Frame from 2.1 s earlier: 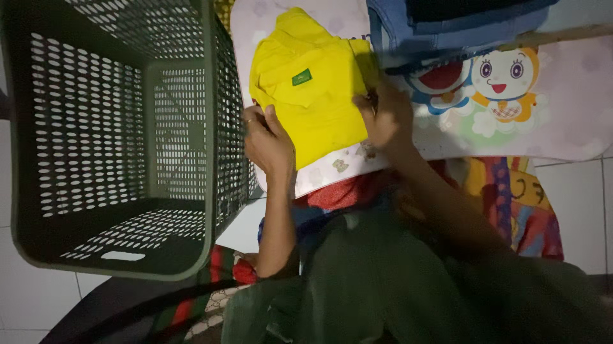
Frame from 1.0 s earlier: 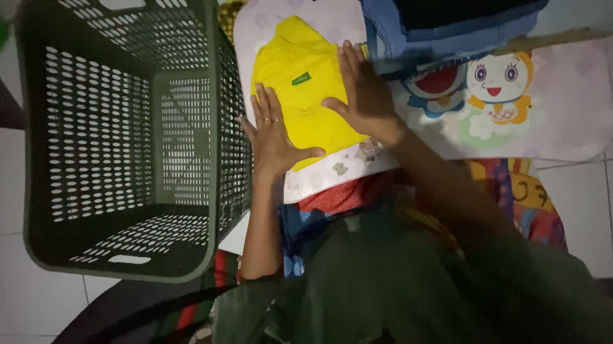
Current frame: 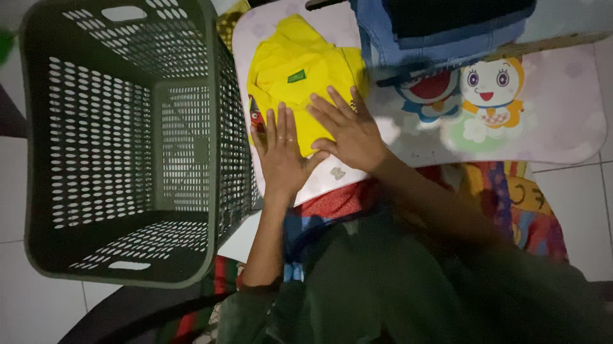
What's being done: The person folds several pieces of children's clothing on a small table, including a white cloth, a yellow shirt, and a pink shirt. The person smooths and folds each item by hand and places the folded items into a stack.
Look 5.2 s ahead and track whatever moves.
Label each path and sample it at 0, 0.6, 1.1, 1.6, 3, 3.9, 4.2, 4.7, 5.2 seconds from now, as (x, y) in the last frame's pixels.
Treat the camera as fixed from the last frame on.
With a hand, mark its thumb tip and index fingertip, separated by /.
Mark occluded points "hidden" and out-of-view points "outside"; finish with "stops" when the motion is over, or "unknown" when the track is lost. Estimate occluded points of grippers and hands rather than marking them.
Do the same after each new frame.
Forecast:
yellow shirt with green label: (306, 100) (306, 99) (308, 98) (308, 127) outside outside outside outside outside
left hand: (330, 154)/(286, 111) (308, 158)/(295, 126) (277, 146)/(256, 126) (271, 134)/(293, 115) outside outside outside (540, 60)/(577, 10) (459, 98)/(464, 34)
right hand: (315, 149)/(314, 107) (323, 162)/(316, 117) (326, 134)/(311, 115) (340, 177)/(330, 146) outside outside outside outside outside

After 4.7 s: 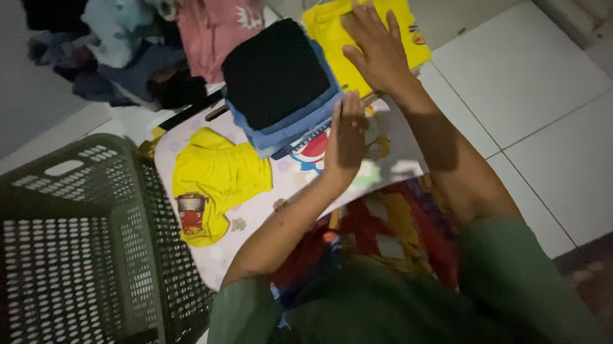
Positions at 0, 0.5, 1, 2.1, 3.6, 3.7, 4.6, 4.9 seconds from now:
yellow shirt with green label: (368, 46) (384, 57) (340, 101) stops
yellow shorts with red bus print: (216, 180) (216, 180) (216, 180) (206, 217) (183, 205) (197, 209) (234, 218) (233, 223)
left hand: (361, 129)/(360, 96) (313, 177)/(284, 143) (217, 211)/(186, 204) (194, 217)/(187, 211) (107, 239)/(74, 237) (128, 244)/(97, 240) (205, 267)/(207, 256) (181, 284)/(195, 257)
right hand: (345, 50)/(344, 21) (335, 68)/(312, 42) (308, 132)/(306, 124) (203, 217)/(196, 204) (249, 257)/(257, 241) (247, 275)/(249, 264) (285, 197)/(290, 177) (294, 199)/(295, 184)

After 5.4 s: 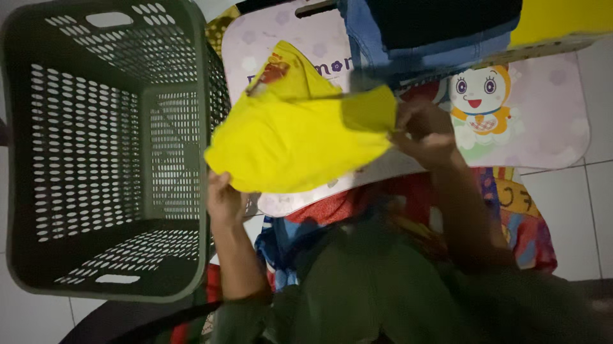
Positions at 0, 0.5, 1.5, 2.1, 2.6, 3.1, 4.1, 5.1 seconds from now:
yellow shorts with red bus print: (299, 132) (302, 145) (306, 140) (301, 132) (300, 123) (300, 127) (301, 132) (304, 139)
left hand: (230, 173)/(237, 150) (276, 192)/(262, 166) (273, 181)/(229, 151) (318, 179)/(289, 137) (325, 170)/(284, 126) (274, 182)/(245, 171) (270, 196)/(249, 176) (268, 197)/(242, 173)
right hand: (389, 139)/(397, 124) (397, 151)/(397, 133) (380, 133)/(368, 108) (330, 180)/(330, 135) (326, 187)/(330, 138) (377, 164)/(391, 121) (394, 167)/(386, 143) (387, 144)/(388, 125)

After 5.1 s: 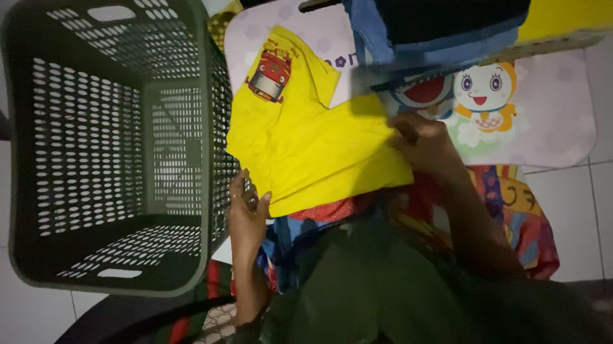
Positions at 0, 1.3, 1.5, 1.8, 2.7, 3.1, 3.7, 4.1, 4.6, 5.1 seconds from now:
yellow shorts with red bus print: (306, 136) (300, 131) (298, 130) (305, 133) (297, 127) (298, 126) (302, 124) (303, 125) (305, 123) (311, 119)
left hand: (270, 194)/(244, 169) (251, 156)/(231, 136) (250, 157)/(228, 136) (252, 165)/(231, 142) (251, 152)/(215, 126) (254, 155)/(217, 130) (252, 154)/(229, 138) (255, 158)/(235, 143) (272, 153)/(247, 128) (297, 130)/(257, 90)
right hand: (391, 141)/(392, 123) (303, 50)/(307, 46) (302, 32)/(303, 27) (329, 39)/(328, 28) (286, 15)/outside (301, 122)/(296, 76) (329, 63)/(329, 56) (329, 60)/(329, 38) (305, 104)/(312, 55) (292, 89)/(292, 46)

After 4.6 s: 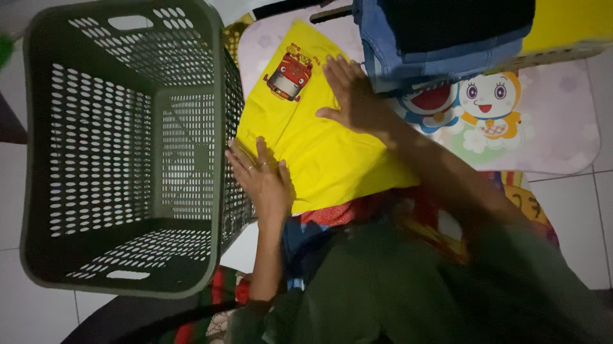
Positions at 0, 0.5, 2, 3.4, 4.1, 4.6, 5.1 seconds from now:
yellow shorts with red bus print: (316, 134) (322, 130) (320, 123) (318, 120) (287, 109) (296, 104) (301, 96)
left hand: (284, 162)/(260, 138) (309, 141)/(270, 101) (313, 207)/(298, 145) (271, 184)/(271, 179) (234, 140)/(245, 139) (286, 134)/(273, 110) (313, 131)/(271, 87)
right hand: (317, 115)/(325, 68) (304, 100)/(304, 59) (370, 180)/(355, 128) (417, 136)/(405, 124) (309, 39)/(323, 33) (332, 73)/(322, 48) (341, 64)/(337, 45)

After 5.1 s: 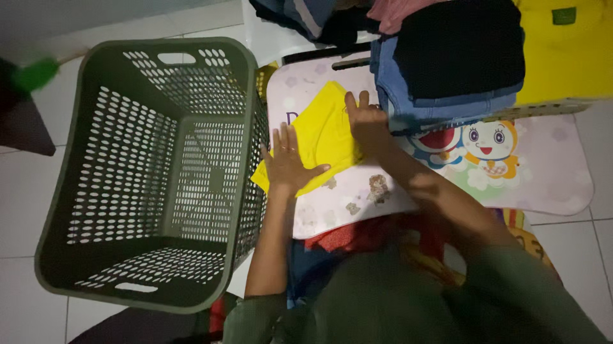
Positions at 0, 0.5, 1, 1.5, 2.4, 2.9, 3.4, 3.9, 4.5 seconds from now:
yellow shorts with red bus print: (316, 137) (314, 141) (316, 142) (316, 142) (314, 144) (313, 141) (316, 142) (314, 108) (338, 173)
left hand: (326, 169)/(289, 128) (299, 135)/(289, 133) (287, 128)/(285, 129) (288, 126)/(282, 128) (281, 123)/(278, 125) (283, 123)/(277, 129) (305, 120)/(301, 119) (289, 89)/(295, 82) (308, 187)/(315, 187)
right hand: (354, 111)/(351, 96) (333, 164)/(338, 126) (349, 138)/(359, 112) (356, 120)/(356, 117) (322, 171)/(322, 130) (325, 127)/(334, 91) (328, 130)/(347, 92) (342, 105)/(327, 108) (367, 207)/(356, 199)

